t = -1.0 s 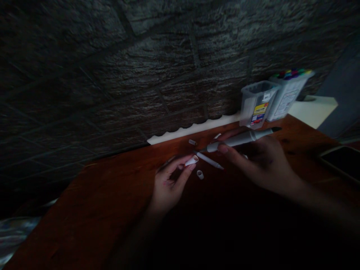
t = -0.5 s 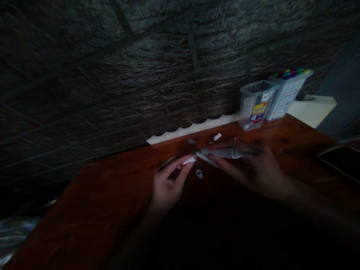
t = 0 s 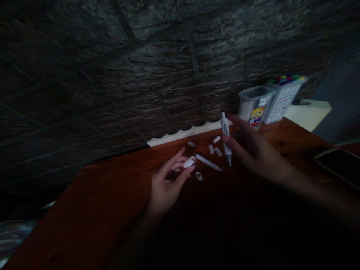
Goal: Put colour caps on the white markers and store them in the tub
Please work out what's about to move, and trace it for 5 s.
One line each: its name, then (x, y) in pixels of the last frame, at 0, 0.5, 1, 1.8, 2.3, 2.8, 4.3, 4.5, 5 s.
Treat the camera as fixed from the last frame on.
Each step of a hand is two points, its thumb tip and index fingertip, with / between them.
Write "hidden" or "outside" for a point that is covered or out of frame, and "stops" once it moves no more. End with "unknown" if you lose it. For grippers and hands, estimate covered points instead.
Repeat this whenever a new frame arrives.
white marker with dark tips: (226, 138) (236, 136) (227, 157) (236, 155) (238, 148) (240, 133) (222, 171) stops
white marker with red tips: hidden hidden hidden hidden hidden hidden (225, 141) (225, 140) (219, 156)
white cap with red end: (190, 162) (191, 164) (192, 165) (191, 165) (194, 171) (191, 165) (199, 167) (197, 168) (195, 168)
left hand: (191, 169)/(185, 150) (195, 170)/(193, 160) (197, 172)/(195, 161) (196, 171)/(195, 162) (198, 175)/(197, 166) (194, 170)/(194, 161) (201, 176)/(199, 167) (201, 177)/(197, 166) (198, 174)/(198, 164)
right hand: (225, 141)/(221, 123) (221, 145)/(214, 144) (212, 171)/(204, 162) (216, 164)/(210, 155) (222, 151)/(215, 145) (224, 140)/(223, 144) (230, 140)/(236, 142) (229, 139)/(237, 140) (216, 164)/(213, 156)

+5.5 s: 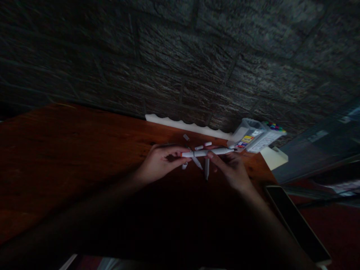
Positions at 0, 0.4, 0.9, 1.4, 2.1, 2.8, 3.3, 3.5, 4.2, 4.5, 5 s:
white marker with red tips: (213, 152) (219, 149) (239, 152) (238, 156) (205, 150) (196, 136) (197, 143) (201, 146) (203, 148) (207, 150) (211, 148)
white cap with red end: (187, 154) (199, 155) (227, 162) (212, 158) (184, 153) (178, 143) (180, 147) (182, 149) (183, 150) (185, 153) (190, 151)
white cap with red end: (203, 153) (203, 153) (203, 153) (203, 153) (209, 148) (216, 143) (226, 141) (220, 143) (223, 147) (227, 148) (231, 145)
left hand: (190, 160)/(191, 152) (192, 163)/(196, 152) (183, 147)/(185, 142) (182, 146)/(184, 143) (188, 158)/(192, 149) (182, 148)/(186, 148) (183, 152)/(186, 147) (184, 155)/(188, 148) (185, 155)/(190, 147) (189, 160)/(192, 151) (188, 157)/(191, 149)
right hand: (209, 155)/(208, 160) (219, 144)/(214, 154) (239, 143)/(236, 145) (229, 143)/(231, 157) (206, 152)/(204, 149) (217, 147)/(216, 142) (230, 143)/(231, 137) (225, 146)/(226, 139) (221, 149)/(221, 142) (212, 153)/(212, 145) (218, 148)/(218, 142)

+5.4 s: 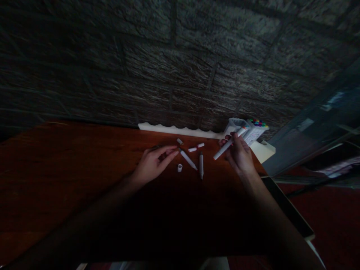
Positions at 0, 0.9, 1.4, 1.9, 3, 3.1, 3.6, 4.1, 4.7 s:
white marker with dark tips: (201, 166) (201, 166) (201, 166) (206, 152) (171, 135) (172, 137) (180, 141) (183, 144) (187, 146)
white marker with red tips: (229, 144) (229, 151) hidden hidden hidden hidden (226, 167) stops
white cap with red end: (218, 155) (223, 164) hidden hidden hidden hidden (218, 155) stops
white cap with red end: (241, 132) (235, 138) hidden hidden hidden hidden (233, 181) stops
white cap with dark end: (180, 167) (180, 167) (180, 167) (181, 164) (171, 147) (171, 148) (176, 152) (177, 153) (181, 157)
white cap with dark end: (180, 141) (180, 141) (180, 141) (180, 141) (184, 130) (185, 129) (192, 121) (190, 128) (194, 133)
left hand: (176, 155)/(177, 148) (176, 156)/(176, 149) (181, 168)/(179, 159) (183, 169)/(184, 167) (173, 152)/(174, 148) (174, 153)/(175, 150) (178, 158)/(180, 154) (179, 158)/(180, 153) (184, 164)/(185, 160)
right hand: (234, 134)/(231, 135) (228, 138)/(224, 144) (212, 154)/(212, 154) (206, 151)/(205, 152) (181, 136)/(178, 135) (185, 131)/(182, 129) (192, 125)/(188, 121) (191, 136)/(184, 122) (185, 153)/(184, 144)

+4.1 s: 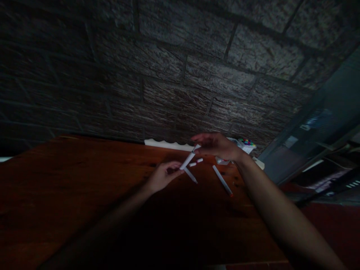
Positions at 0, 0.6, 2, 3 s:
white marker with dark tips: (188, 159) (192, 161) (218, 166) (216, 174)
white cap with dark end: (183, 167) (187, 170) (214, 176) (212, 164)
white cap with dark end: (197, 148) (198, 150) (224, 156) (221, 185)
left hand: (184, 171)/(185, 167) (188, 177)/(189, 174) (182, 167)/(179, 164) (186, 179)/(196, 169)
right hand: (197, 153)/(191, 142) (191, 167)/(190, 159) (224, 152)/(219, 164) (224, 165)/(222, 168)

